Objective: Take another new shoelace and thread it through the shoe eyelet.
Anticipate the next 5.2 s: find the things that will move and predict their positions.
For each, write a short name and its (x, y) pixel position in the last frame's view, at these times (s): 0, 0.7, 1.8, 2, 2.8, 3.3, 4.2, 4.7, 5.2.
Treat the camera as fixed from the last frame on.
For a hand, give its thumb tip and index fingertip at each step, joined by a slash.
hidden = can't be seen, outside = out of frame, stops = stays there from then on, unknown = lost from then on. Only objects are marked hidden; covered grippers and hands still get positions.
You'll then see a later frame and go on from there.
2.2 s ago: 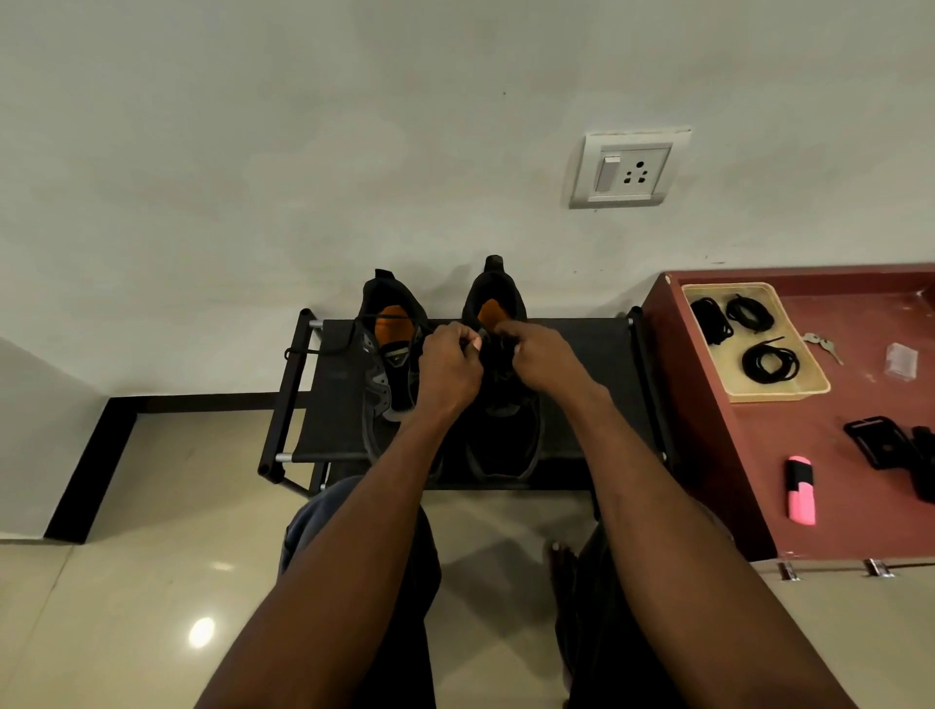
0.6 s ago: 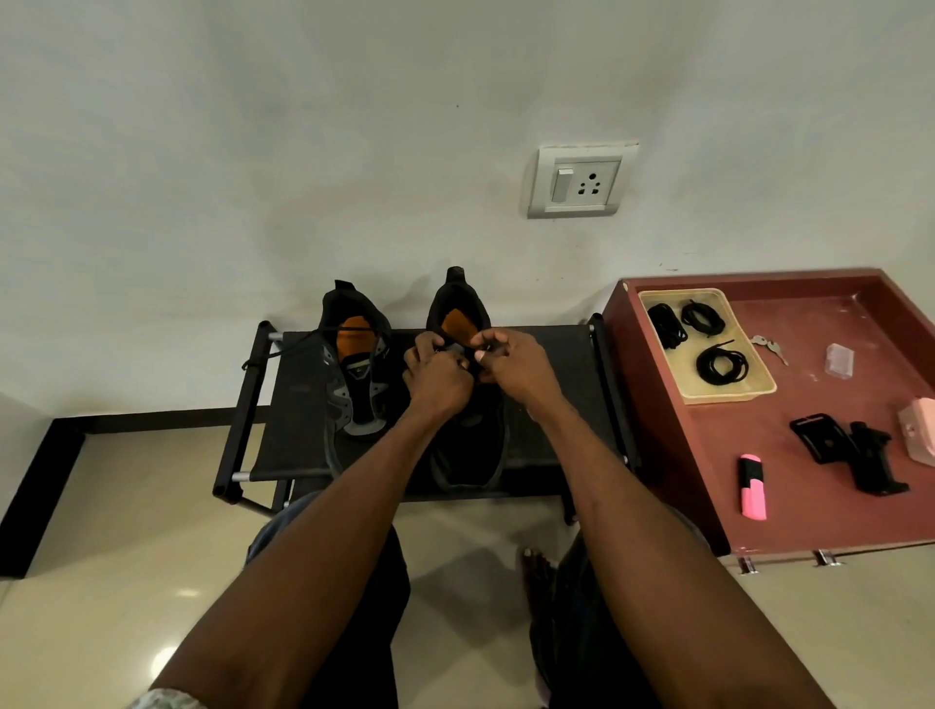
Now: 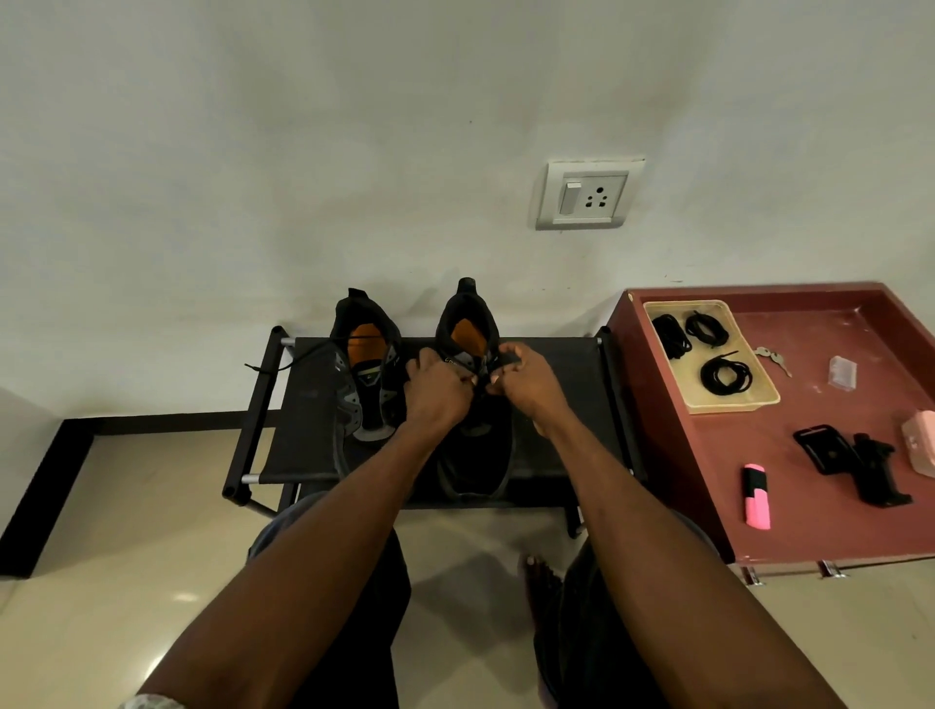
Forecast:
black shoelace: (485, 373) (483, 382) (552, 310) (497, 373) (520, 324) (523, 302) (459, 395) (469, 357) (473, 372)
left hand: (471, 378)/(464, 381) (459, 399)/(476, 371) (482, 426)/(472, 344) (481, 425)/(472, 343) (482, 427)/(472, 344) (481, 427)/(467, 347) (474, 447)/(478, 459) (454, 352)/(459, 341) (470, 373)/(459, 328)
right hand: (498, 384)/(497, 350) (484, 388)/(491, 387) (578, 247)/(580, 244) (505, 390)/(511, 361) (543, 299)/(540, 281) (546, 242)/(552, 226) (457, 367)/(456, 379) (484, 317)/(487, 316) (484, 351)/(482, 346)

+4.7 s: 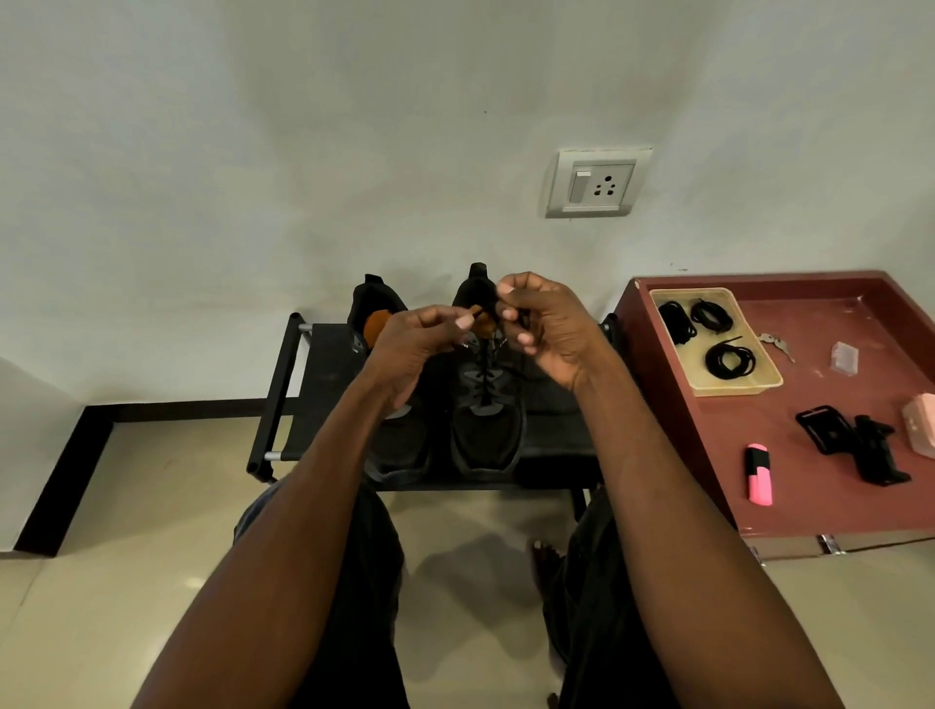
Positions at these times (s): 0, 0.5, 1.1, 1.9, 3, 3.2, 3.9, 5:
black shoelace: (485, 333) (487, 350) (486, 345) (485, 339) (494, 346) (497, 348) (501, 347) (500, 355)
left hand: (470, 328)/(475, 319) (485, 350)/(473, 309) (448, 341)/(447, 312) (469, 323)/(472, 332) (483, 344)/(486, 342) (486, 348)/(495, 359) (494, 344)/(475, 343) (495, 382)/(486, 330)
right hand: (499, 295)/(502, 294) (498, 329)/(496, 325) (502, 340)/(502, 344) (499, 322)/(501, 326) (496, 338)/(509, 335) (502, 336)/(510, 334) (505, 345)/(506, 336) (500, 358)/(505, 367)

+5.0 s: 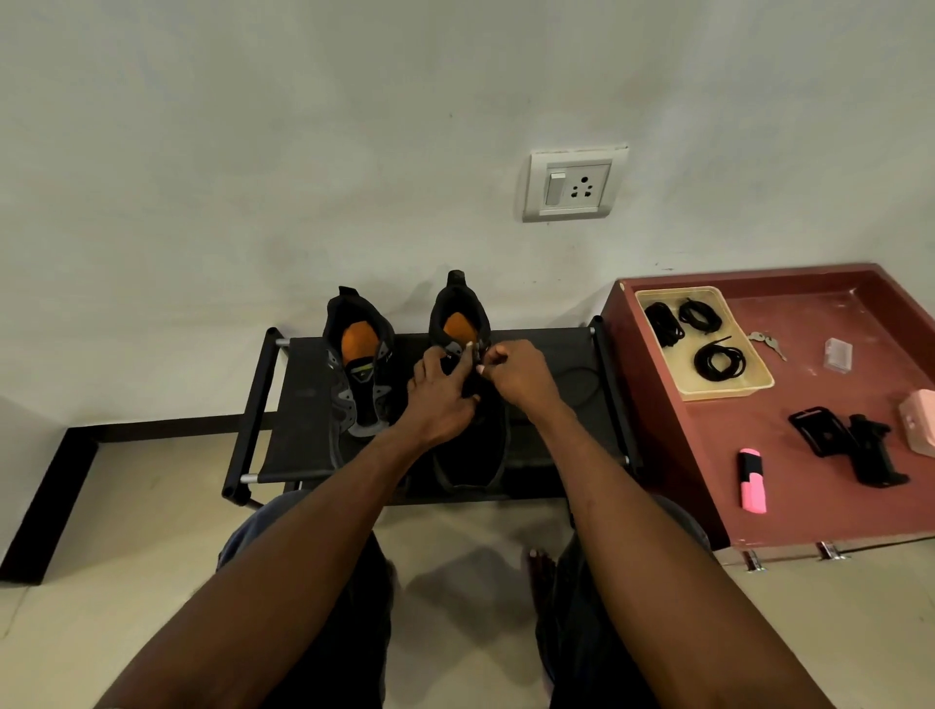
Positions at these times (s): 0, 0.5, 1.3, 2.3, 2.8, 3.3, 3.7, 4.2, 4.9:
black shoelace: (481, 365) (486, 360) (485, 366) (532, 272) (530, 381) (487, 379) (455, 358) (466, 340) (474, 359)
left hand: (476, 394)/(467, 340) (471, 391)/(458, 335) (471, 391)/(463, 336) (468, 393)/(456, 335) (466, 393)/(462, 337) (439, 387)/(457, 339) (412, 352)/(414, 343) (410, 336)/(420, 336) (427, 359)/(435, 360)
right hand: (482, 369)/(487, 378) (506, 333)/(501, 344) (484, 373)/(488, 365) (583, 197)/(601, 176) (579, 323)/(594, 299) (494, 388)/(502, 386) (467, 371)/(461, 364) (522, 338)/(518, 337) (511, 348)/(514, 360)

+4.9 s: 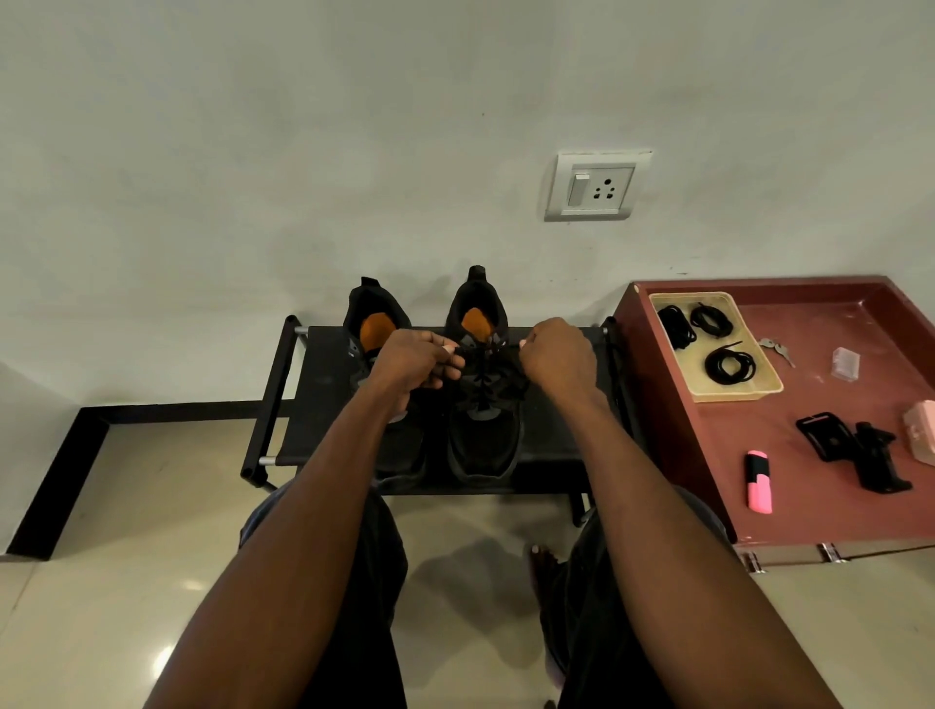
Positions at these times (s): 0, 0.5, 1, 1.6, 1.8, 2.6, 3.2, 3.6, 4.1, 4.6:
black shoelace: (491, 352) (486, 361) (482, 343) (470, 346) (465, 349) (465, 350) (462, 358) (468, 368) (466, 353) (443, 212)
left hand: (445, 350)/(453, 352) (464, 352)/(469, 356) (465, 328)/(448, 347) (452, 346)/(454, 358) (454, 348)/(451, 361) (459, 347)/(461, 360) (455, 370)/(466, 349) (464, 375)/(462, 368) (454, 347)/(458, 352) (395, 127)/(402, 115)
right hand: (527, 344)/(530, 355) (499, 360)/(492, 365) (506, 339)/(496, 340) (489, 344)/(486, 350) (483, 346)/(483, 353) (477, 352)/(476, 346) (472, 359)/(472, 357) (482, 352)/(473, 357) (471, 373)/(476, 321) (472, 387)/(477, 328)

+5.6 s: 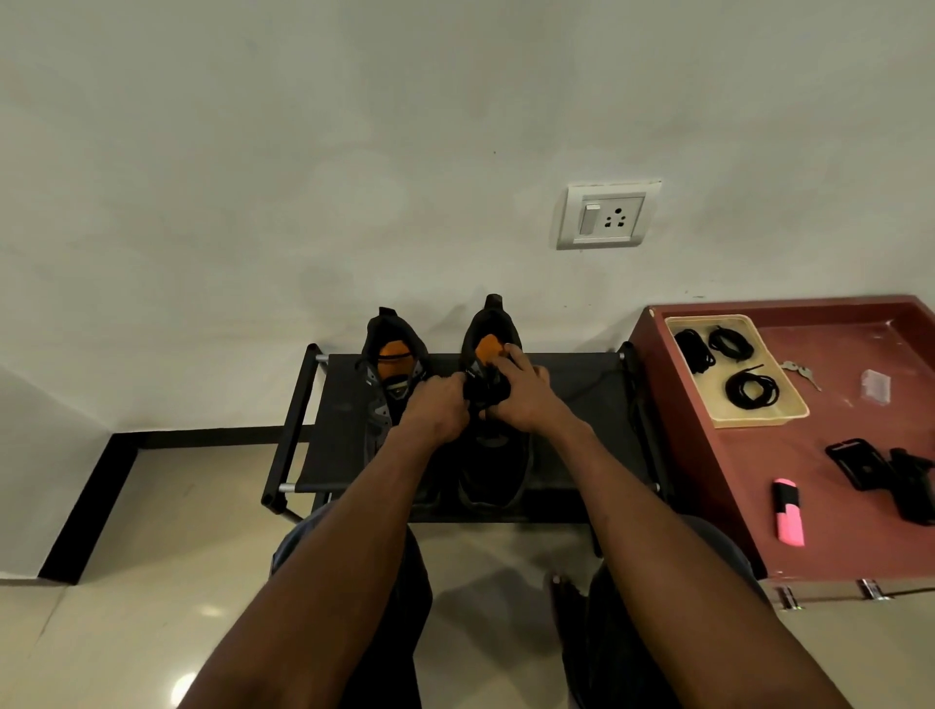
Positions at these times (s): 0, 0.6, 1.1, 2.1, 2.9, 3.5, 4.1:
black shoelace: (472, 389) (434, 288) (445, 278) (500, 363) (495, 366) (480, 373) (478, 370)
left hand: (462, 396)/(462, 390) (400, 212)/(400, 194) (415, 196)/(394, 180) (463, 358)/(466, 351) (432, 363)/(445, 363) (473, 365)/(472, 370) (460, 369)/(472, 370)
right hand: (485, 415)/(490, 354) (475, 419)/(493, 352) (478, 419)/(493, 350) (522, 346)/(507, 336) (583, 357)/(588, 362) (483, 370)/(483, 368) (508, 371)/(501, 378)

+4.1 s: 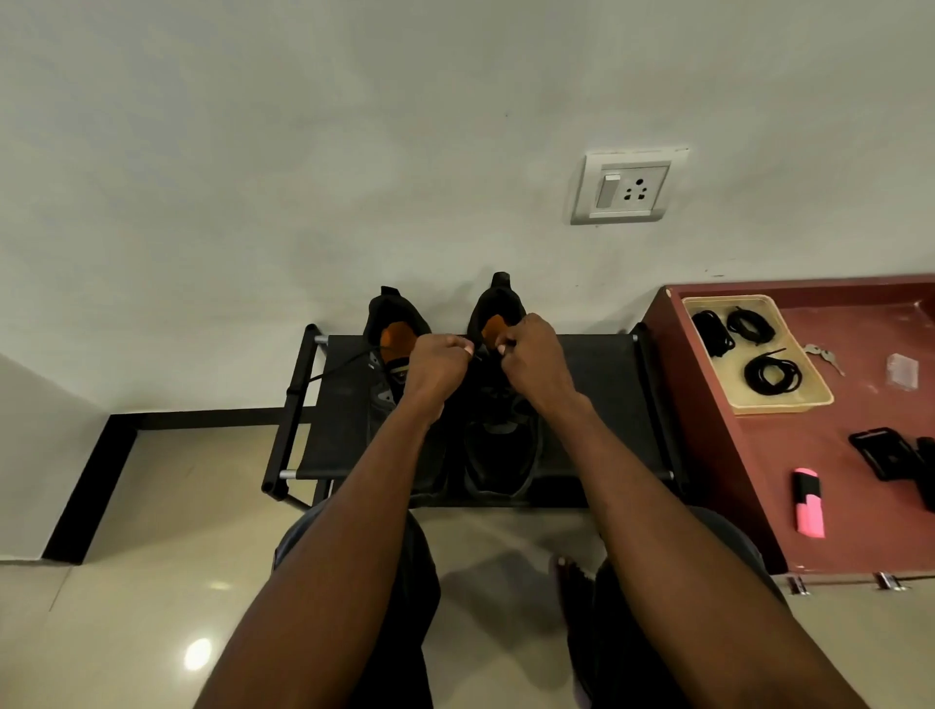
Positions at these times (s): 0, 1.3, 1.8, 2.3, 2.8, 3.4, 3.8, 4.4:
black shoelace: (484, 354) (481, 362) (471, 343) (457, 245) (474, 359) (469, 353) (465, 348) (465, 263)
left hand: (465, 352)/(477, 353) (477, 365)/(476, 361) (450, 318)/(458, 318) (393, 225)/(393, 211) (462, 365)/(465, 362) (466, 361)/(467, 342) (443, 336)/(448, 335) (441, 188)/(442, 158)
right hand: (516, 354)/(508, 362) (491, 359)/(485, 357) (481, 379)/(477, 339) (486, 376)/(480, 337) (496, 373)/(480, 338) (493, 372)/(475, 339) stops

